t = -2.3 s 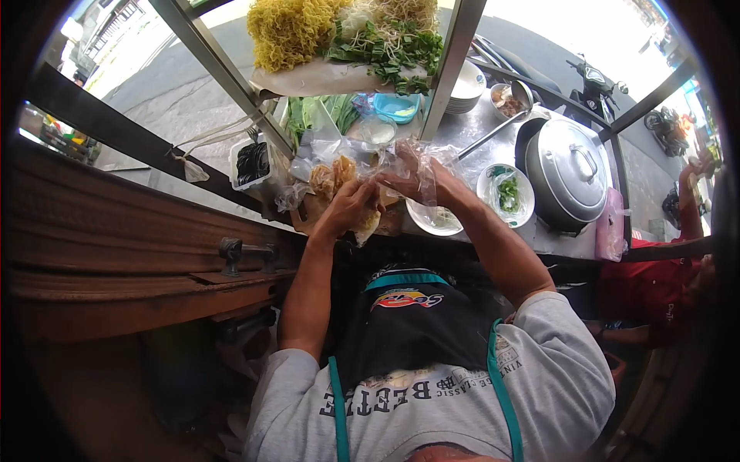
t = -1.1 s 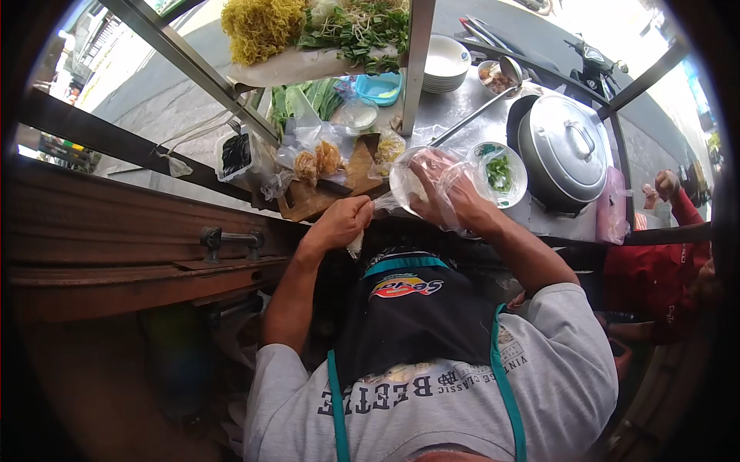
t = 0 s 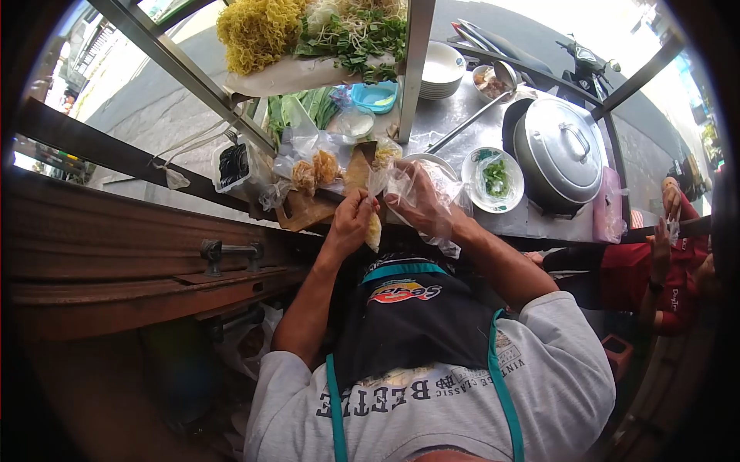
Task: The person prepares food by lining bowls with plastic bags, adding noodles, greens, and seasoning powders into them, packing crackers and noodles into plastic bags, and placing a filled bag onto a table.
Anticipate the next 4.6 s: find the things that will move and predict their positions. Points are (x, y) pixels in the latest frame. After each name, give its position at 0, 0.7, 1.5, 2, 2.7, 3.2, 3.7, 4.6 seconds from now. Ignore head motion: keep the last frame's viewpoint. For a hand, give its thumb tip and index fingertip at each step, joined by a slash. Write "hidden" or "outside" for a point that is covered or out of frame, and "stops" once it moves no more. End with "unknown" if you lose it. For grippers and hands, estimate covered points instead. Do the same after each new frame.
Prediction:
small clear bag of yellow noodles: (372, 230) (355, 242) (342, 220) (306, 183) (309, 215) (327, 226) (354, 213) (291, 430)
small clear bag of yellow noodles: (386, 156) (386, 156) (386, 156) (379, 162) (368, 153) (360, 147) (361, 144) (260, 428)
small clear bag of fried crackers: (303, 176) (303, 176) (303, 176) (301, 175) (298, 174) (300, 183) (319, 186) (254, 437)
small clear bag of fried crackers: (325, 166) (325, 166) (325, 166) (325, 166) (320, 162) (342, 134) (347, 123) (240, 427)
left hand: (371, 201)/(377, 201) (366, 207)/(365, 217) (338, 184)/(347, 194) (286, 158)/(296, 167) (309, 179)/(286, 173) (292, 197)/(297, 188) (314, 194)/(318, 184) (265, 438)/(260, 435)
right hand: (394, 195)/(394, 181) (386, 206)/(377, 185) (366, 193)/(365, 180) (379, 173)/(374, 166) (315, 171)/(321, 158) (353, 135)/(350, 129) (374, 136)/(364, 115) (246, 418)/(234, 417)

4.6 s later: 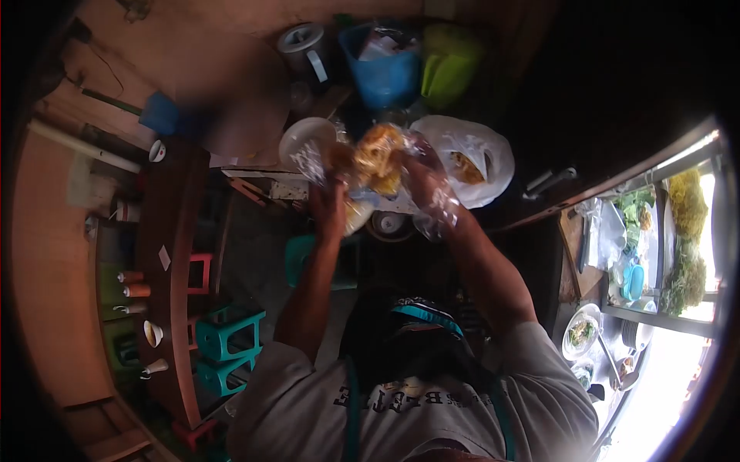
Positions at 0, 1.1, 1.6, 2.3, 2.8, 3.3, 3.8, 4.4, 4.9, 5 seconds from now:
small clear bag of yellow noodles: (356, 215) (295, 153) stops
small clear bag of yellow noodles: (385, 180) (321, 144) stops
small clear bag of fried crackers: (338, 159) (303, 128) stops
small clear bag of fried crackers: (377, 148) (322, 128) stops
translucent white plastic carrier bag: hidden hidden (392, 52) (342, 60) (486, 183) (532, 325) (497, 347) (403, 247) (291, 174) (278, 181)
left hand: (341, 178)/(335, 168) (389, 50)/(395, 46) (379, 58)/(383, 56) (396, 43)/(400, 59) (401, 129)/(463, 168) (488, 307)/(483, 311) (494, 346)/(484, 345) (381, 205)/(373, 216) (276, 192)/(275, 185) (271, 193)/(275, 183)
right hand: (401, 163)/(398, 143) (351, 143)/(365, 132) (391, 157)/(403, 153) (395, 68)/(420, 49) (536, 263)/(558, 220) (562, 337)/(578, 333) (483, 364)/(497, 353) (447, 298)/(460, 284) (300, 181)/(302, 165) (290, 184)/(291, 167)

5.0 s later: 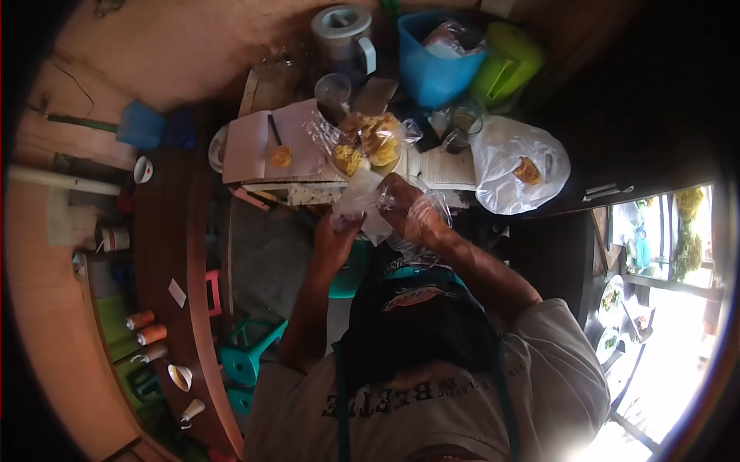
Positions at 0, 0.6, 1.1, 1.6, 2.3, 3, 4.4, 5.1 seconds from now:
small clear bag of yellow noodles: (346, 159) (346, 159) (346, 159) (346, 159) (346, 159) (346, 159) hidden (324, 209)
small clear bag of yellow noodles: (383, 151) (383, 153) (402, 144) (377, 159) (332, 189) hidden hidden hidden
small clear bag of fried crackers: (354, 127) (354, 127) (354, 127) (354, 127) (354, 127) (354, 127) (354, 127) (361, 140)
translucent white plastic carrier bag: (361, 202) (324, 212) (331, 195) (311, 193) (309, 176) (378, 228) (341, 193) (324, 195)
left hand: (350, 216)/(346, 202) (292, 209)/(300, 203) (302, 188)/(308, 182) (322, 173)/(329, 159) (280, 153)/(308, 148) (345, 209)/(351, 201) (329, 184)/(336, 169) (295, 186)/(305, 172)
right hand: (384, 207)/(383, 185) (393, 141)/(406, 127) (442, 133)/(434, 128) (359, 178)/(348, 180) (381, 143)/(362, 135) (362, 253)/(358, 246) (348, 201)/(335, 198) (377, 149)/(367, 130)

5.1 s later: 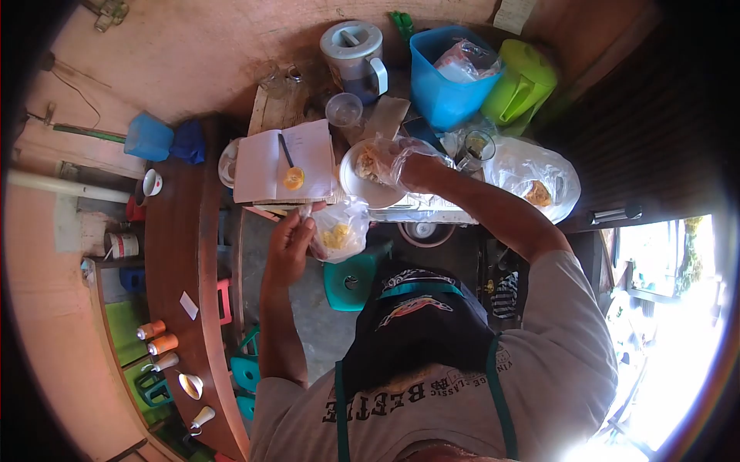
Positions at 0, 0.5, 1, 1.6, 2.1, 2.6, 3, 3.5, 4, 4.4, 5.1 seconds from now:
small clear bag of fried crackers: (373, 165) (368, 222) (321, 216) (362, 198) hidden hidden hidden hidden hidden hidden hidden
small clear bag of fried crackers: (389, 163) (389, 163) (377, 165) (440, 153) (614, 354) (587, 436) (583, 436) (574, 447) (564, 457) hidden hidden
translucent white plastic carrier bag: (339, 230) (365, 223) (324, 217) (370, 204) (609, 345) (580, 426) (572, 423) (565, 433) (556, 442) (543, 460) outside
left hand: (310, 222)/(320, 206) (346, 206)/(356, 187) (278, 206)/(286, 188) (325, 187)/(340, 168) (619, 337)/(622, 329) (601, 417)/(598, 419) (591, 431)/(585, 434) (583, 437)/(577, 438) (571, 444)/(567, 440) outside outside
right hand: (390, 175)/(379, 156) (371, 210)/(351, 203) (381, 174)/(384, 158) (429, 178)/(427, 144) (592, 345)/(603, 323) (573, 432)/(575, 426) (542, 436)/(548, 432) (539, 448)/(541, 450) (535, 455)/(540, 460) (540, 459)/outside outside

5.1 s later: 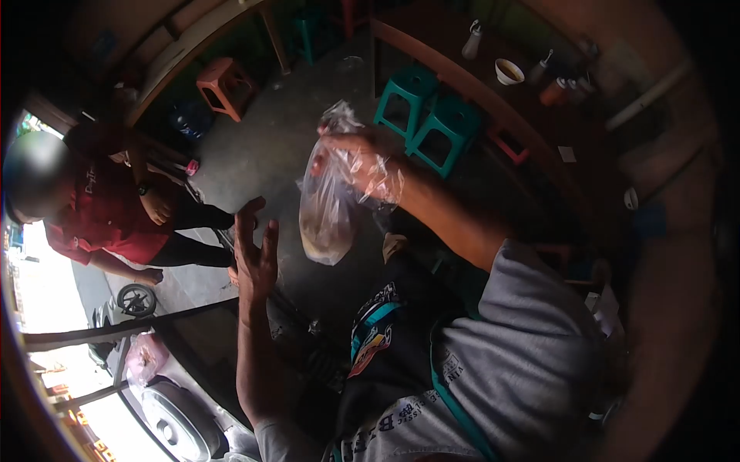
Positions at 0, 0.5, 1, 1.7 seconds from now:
translucent white plastic carrier bag: (327, 208) (431, 12) (452, 26) (444, 24)
left hand: (274, 223)/(261, 205) (346, 243)/(346, 240) (331, 205)/(328, 205) (339, 203)/(335, 202)
right hand: (329, 142)/(320, 134) outside (461, 8)/(462, 9) (446, 18)/(452, 19)

